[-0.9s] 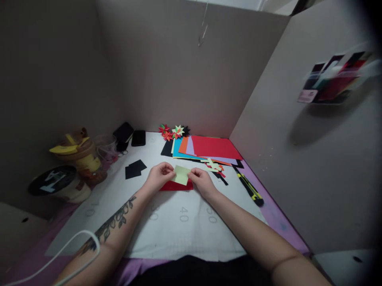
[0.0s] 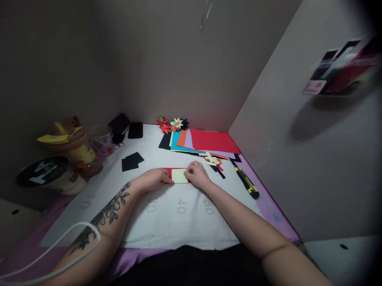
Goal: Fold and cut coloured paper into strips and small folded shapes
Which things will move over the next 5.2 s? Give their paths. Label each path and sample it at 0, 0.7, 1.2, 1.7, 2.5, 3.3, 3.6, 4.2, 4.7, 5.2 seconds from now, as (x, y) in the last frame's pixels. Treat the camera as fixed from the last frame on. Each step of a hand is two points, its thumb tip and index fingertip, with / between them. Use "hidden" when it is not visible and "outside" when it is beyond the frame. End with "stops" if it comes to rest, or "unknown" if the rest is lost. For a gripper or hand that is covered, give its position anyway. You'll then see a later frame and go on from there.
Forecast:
folded red paper: (170, 175) (170, 175) (170, 175) (176, 176) (178, 178) (185, 170) (185, 175) (191, 165) (192, 165) (192, 170)
pale green paper square: (180, 176) (176, 172) (130, 158) stops
left hand: (167, 185)/(175, 187) (169, 169)/(170, 162) (149, 164)/(147, 153) (161, 180)/(167, 164) (158, 182)/(166, 167) (167, 172)/(172, 166) (166, 170)/(170, 163) (162, 157)/(167, 155) (168, 171)/(170, 163) (170, 168)/(170, 165)
right hand: (187, 173)/(187, 175) (185, 171)/(186, 173) (186, 176)/(186, 163) (182, 181)/(182, 165) (189, 193)/(189, 186) (191, 170)/(192, 161) (193, 173)/(192, 170) (192, 175)/(185, 172) (195, 177)/(185, 170) (193, 173)/(190, 166)

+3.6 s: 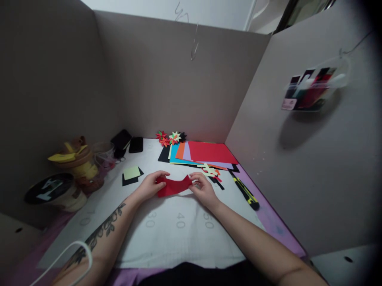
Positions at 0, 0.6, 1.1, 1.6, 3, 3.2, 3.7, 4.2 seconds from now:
folded red paper: (174, 186) (179, 178) (178, 178) (180, 183) (167, 166) (171, 167) (178, 171) (174, 180)
left hand: (164, 183)/(169, 176) (161, 170)/(166, 168) (166, 184)/(169, 176) (168, 181)/(169, 178) (162, 176)/(159, 166) (164, 176)/(161, 167) (166, 179)/(167, 172) (169, 198)/(174, 185)
right hand: (191, 185)/(190, 182) (190, 187)/(183, 184) (193, 190)/(183, 183) (191, 185)/(188, 178) (191, 188)/(187, 179) (188, 190)/(183, 177) (194, 178)/(192, 171) (186, 191)/(179, 191)

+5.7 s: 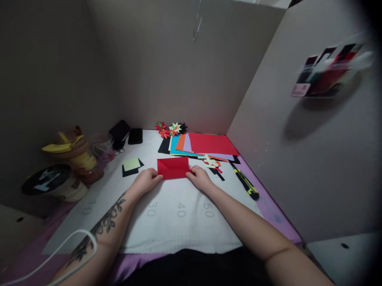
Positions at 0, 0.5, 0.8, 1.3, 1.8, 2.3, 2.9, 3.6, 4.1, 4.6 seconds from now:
left hand: (162, 176)/(158, 182) (162, 174)/(158, 181) (162, 172)/(157, 179) (161, 171)/(156, 177) (161, 172)/(156, 178) (160, 172)/(156, 178) (160, 172)/(156, 178) (160, 173)/(161, 172) (166, 178)/(170, 179) (135, 166)/(139, 165)
right hand: (187, 173)/(189, 177) (187, 170)/(190, 176) (185, 168)/(189, 174) (184, 167)/(188, 172) (186, 169)/(190, 175) (185, 168)/(189, 174) (185, 169)/(189, 174) (186, 170)/(189, 170) (171, 182)/(169, 175) (186, 176)/(187, 175)

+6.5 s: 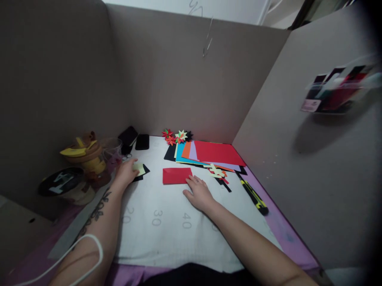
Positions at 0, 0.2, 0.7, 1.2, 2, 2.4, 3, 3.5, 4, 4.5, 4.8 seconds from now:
folded red paper: (177, 176) (177, 176) (174, 176) (183, 169) (185, 172) (185, 172) (184, 172) (185, 177) (187, 174) (191, 173) (188, 169)
pale green paper square: (140, 168) (141, 166) (183, 174) (180, 176) (177, 175) (177, 175) (179, 177) (181, 178) (183, 178) (184, 177) (181, 176)
left hand: (139, 170)/(139, 161) (135, 161)/(136, 155) (165, 174)/(164, 168) (171, 174)/(171, 167) (174, 178)/(174, 171) (173, 179)/(175, 172) (172, 178)/(174, 166) (174, 179)/(178, 170) (176, 179)/(177, 167) (179, 183)/(178, 169) (177, 178)/(176, 172)
right hand: (185, 191)/(186, 179) (188, 187)/(188, 176) (188, 175)/(188, 169) (188, 175)/(185, 174) (191, 173)/(203, 160) (194, 172)/(201, 162) (186, 178)/(185, 172) (188, 180)/(187, 184) (190, 177)/(188, 180) (192, 175)/(191, 177) (189, 175)/(188, 173)

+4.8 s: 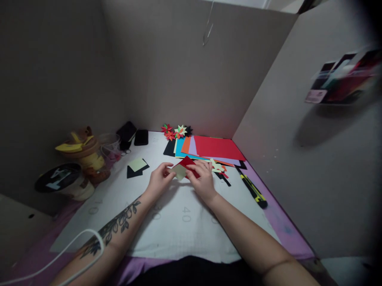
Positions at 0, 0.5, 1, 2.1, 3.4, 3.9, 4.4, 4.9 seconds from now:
folded red paper: (187, 164) (190, 166) (178, 182) (178, 182) (178, 179) (184, 180) stops
pale green paper square: (180, 172) (142, 162) stops
left hand: (176, 173)/(175, 167) (148, 161)/(143, 153) (170, 190)/(173, 189) (177, 196)/(177, 185) (176, 196)/(175, 183) (177, 195)/(175, 183) (191, 198)/(181, 180) (195, 203)/(185, 179)
right hand: (188, 170)/(186, 168) (195, 166)/(192, 168) (176, 178)/(176, 179) (176, 175)/(177, 178) (181, 184)/(175, 181) (195, 175)/(195, 177) (193, 181)/(187, 178) (203, 195)/(199, 182)

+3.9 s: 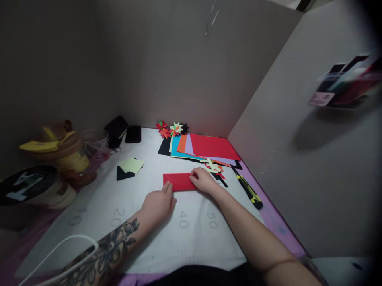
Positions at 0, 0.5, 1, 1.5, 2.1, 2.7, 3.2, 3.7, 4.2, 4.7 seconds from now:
left hand: (173, 199)/(171, 185) (188, 202)/(177, 182) (192, 207)/(181, 181) (179, 214)/(167, 189) (171, 185)/(173, 182) (192, 211)/(191, 189) unknown
right hand: (192, 176)/(191, 178) (190, 183)/(184, 180) (200, 198)/(196, 184) (195, 205)/(187, 191) (194, 182)/(195, 178) (195, 175)/(195, 179) (195, 175)/(195, 178) (192, 195)/(184, 186) (182, 215)/(179, 191) (192, 206)/(193, 190)

